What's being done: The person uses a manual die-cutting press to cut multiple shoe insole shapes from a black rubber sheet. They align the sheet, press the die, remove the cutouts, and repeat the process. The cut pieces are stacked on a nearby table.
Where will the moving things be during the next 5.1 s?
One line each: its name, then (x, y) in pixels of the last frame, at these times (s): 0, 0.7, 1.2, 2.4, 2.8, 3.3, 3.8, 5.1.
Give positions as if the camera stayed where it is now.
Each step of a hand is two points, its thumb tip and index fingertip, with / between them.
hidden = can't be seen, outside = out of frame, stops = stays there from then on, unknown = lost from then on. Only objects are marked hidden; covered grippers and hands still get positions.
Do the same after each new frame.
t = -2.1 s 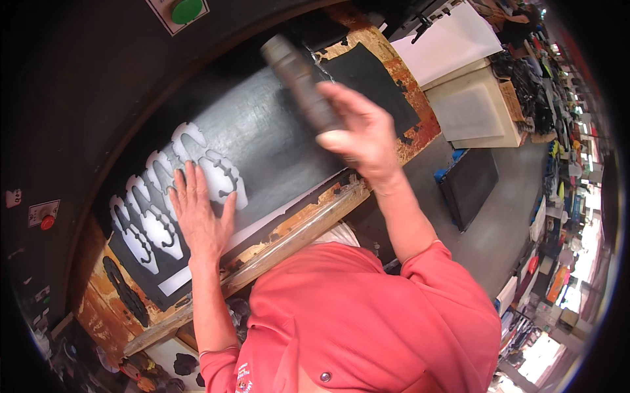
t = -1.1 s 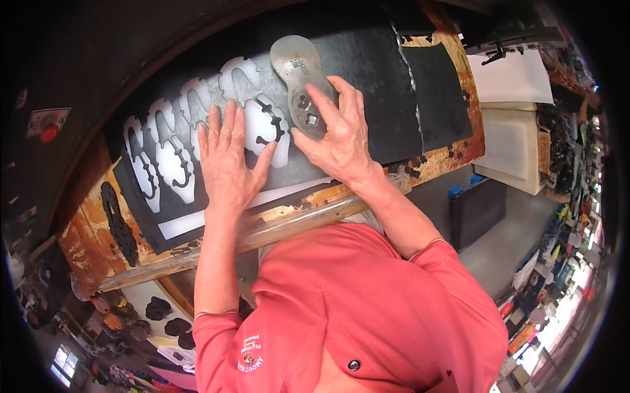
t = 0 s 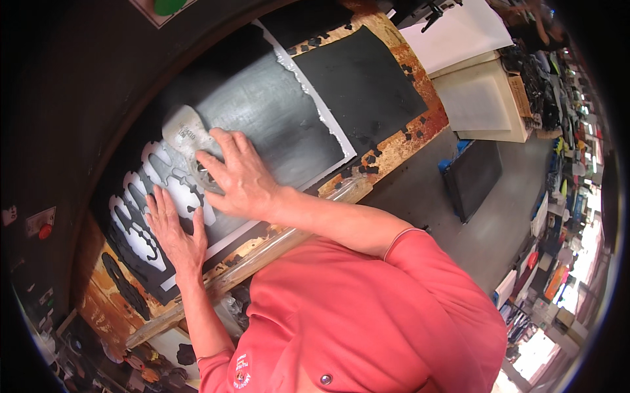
metal sole-shaped cutting die: (195, 149) (211, 152) (208, 156) hidden hidden (223, 168) (217, 143) (242, 118)
black rubber sheet: (224, 157) (203, 183) (206, 177) (221, 168) (221, 168) (221, 168) (214, 167) (185, 182)
sliding wooden press table: (266, 192) (266, 192) (266, 192) (251, 185) (251, 194) (241, 214) (242, 208) (242, 208)
left hand: (195, 211)/(164, 188) (221, 211)/(192, 189) (230, 208)/(206, 187) (237, 236)/(235, 244) (238, 236)/(235, 244) (248, 240)/(243, 245) (212, 190)/(198, 171) (127, 278)/(133, 274)
right hand: (208, 191)/(202, 151) (254, 175)/(250, 121) (232, 188)/(220, 147) (297, 186)/(303, 185) (296, 184)/(302, 184) (275, 180)/(274, 159) (232, 166)/(222, 123) (260, 120)/(247, 95)

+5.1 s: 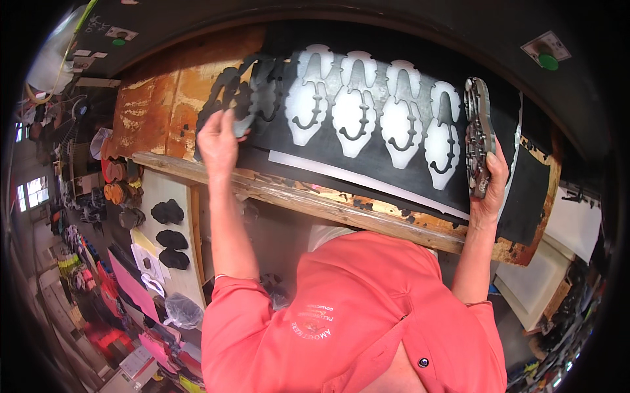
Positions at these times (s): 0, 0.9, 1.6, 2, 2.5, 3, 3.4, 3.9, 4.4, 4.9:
metal sole-shaped cutting die: (478, 138) (483, 137) (479, 143) (474, 154) hidden hidden hidden (472, 146) (498, 153) (500, 153)
sliding wooden press table: (340, 157) (340, 157) (340, 157) (396, 172) (394, 170) (392, 166) (393, 164) (347, 155) stops
black rubber sole cutout: (236, 100) (210, 113) stops
left hand: (231, 110)/(238, 113) (280, 114)/(268, 98) (305, 165)/(311, 167) (362, 188)/(352, 196) (367, 181)/(351, 192) (368, 178)/(352, 187) (368, 181)/(351, 190) (394, 188)/(386, 195) (450, 168)/(455, 146) (489, 189)/(482, 179)
right hand: (488, 154)/(484, 127) (461, 165)/(485, 139) (455, 174)/(482, 147) (458, 169)/(485, 148) (514, 188)/(513, 191) (469, 201)/(468, 206) (469, 204)/(470, 208) (453, 158)/(485, 137) (491, 173)/(501, 145) (496, 165)/(503, 143)

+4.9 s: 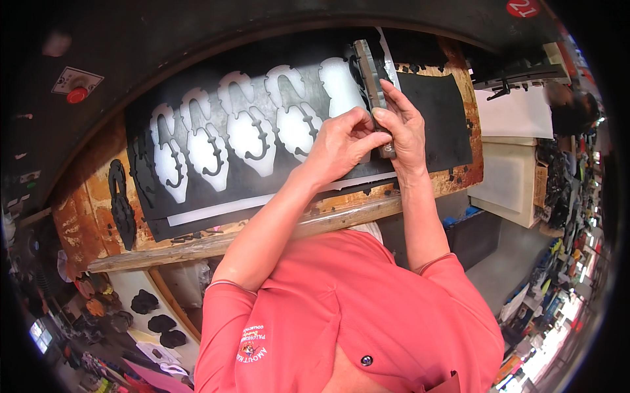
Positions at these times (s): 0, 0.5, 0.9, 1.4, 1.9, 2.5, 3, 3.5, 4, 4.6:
metal sole-shaped cutting die: (374, 96) (383, 95) (381, 92) (378, 90) (366, 92) (375, 111) (414, 125) (333, 82) (361, 106) (360, 101)
black rubber sheet: (266, 128) (266, 128) (266, 128) (266, 128) (266, 128) (266, 132) (283, 143) (282, 133) (285, 133) (294, 128)
black rubber sole cutout: (360, 93) (346, 111) (215, 135) (126, 193) (122, 204) stops
left hand: (382, 138)/(371, 133) (334, 126)/(334, 130) (198, 164)/(204, 164) (123, 219)/(130, 219) (130, 202)/(117, 196) (291, 202)/(288, 185) (336, 249)/(323, 239) (172, 169)/(155, 157) (194, 222)/(180, 204) (197, 180)/(174, 159)
right hand: (375, 111)/(377, 84) (388, 102)/(384, 81) (382, 108)/(387, 82) (378, 108)/(386, 80) (363, 113)/(375, 83) (369, 148)/(382, 114) (411, 159)/(424, 122) (334, 114)/(338, 78) (364, 141)/(368, 106) (361, 139)/(368, 102)

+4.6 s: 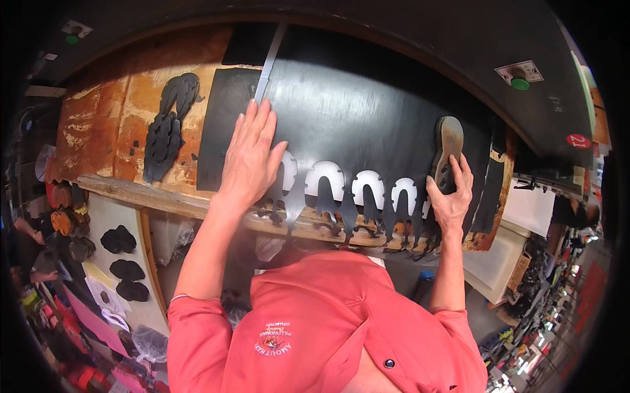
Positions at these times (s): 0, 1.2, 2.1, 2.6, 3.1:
metal sole-shaped cutting die: (448, 154) (301, 84) (288, 97) hidden hidden
black rubber sheet: (369, 142) (382, 151) (367, 142) stops
sliding wooden press table: (300, 162) (300, 162) (305, 158) (306, 142) (305, 147)
left hand: (281, 146)/(272, 112) (263, 139)/(261, 100) (282, 192)/(277, 197) (285, 177)/(276, 182) (290, 180)/(281, 182)
right hand: (432, 182)/(451, 157) (285, 128)/(301, 89) (387, 143)/(385, 142) (455, 175)/(451, 174) (420, 181)/(420, 182)

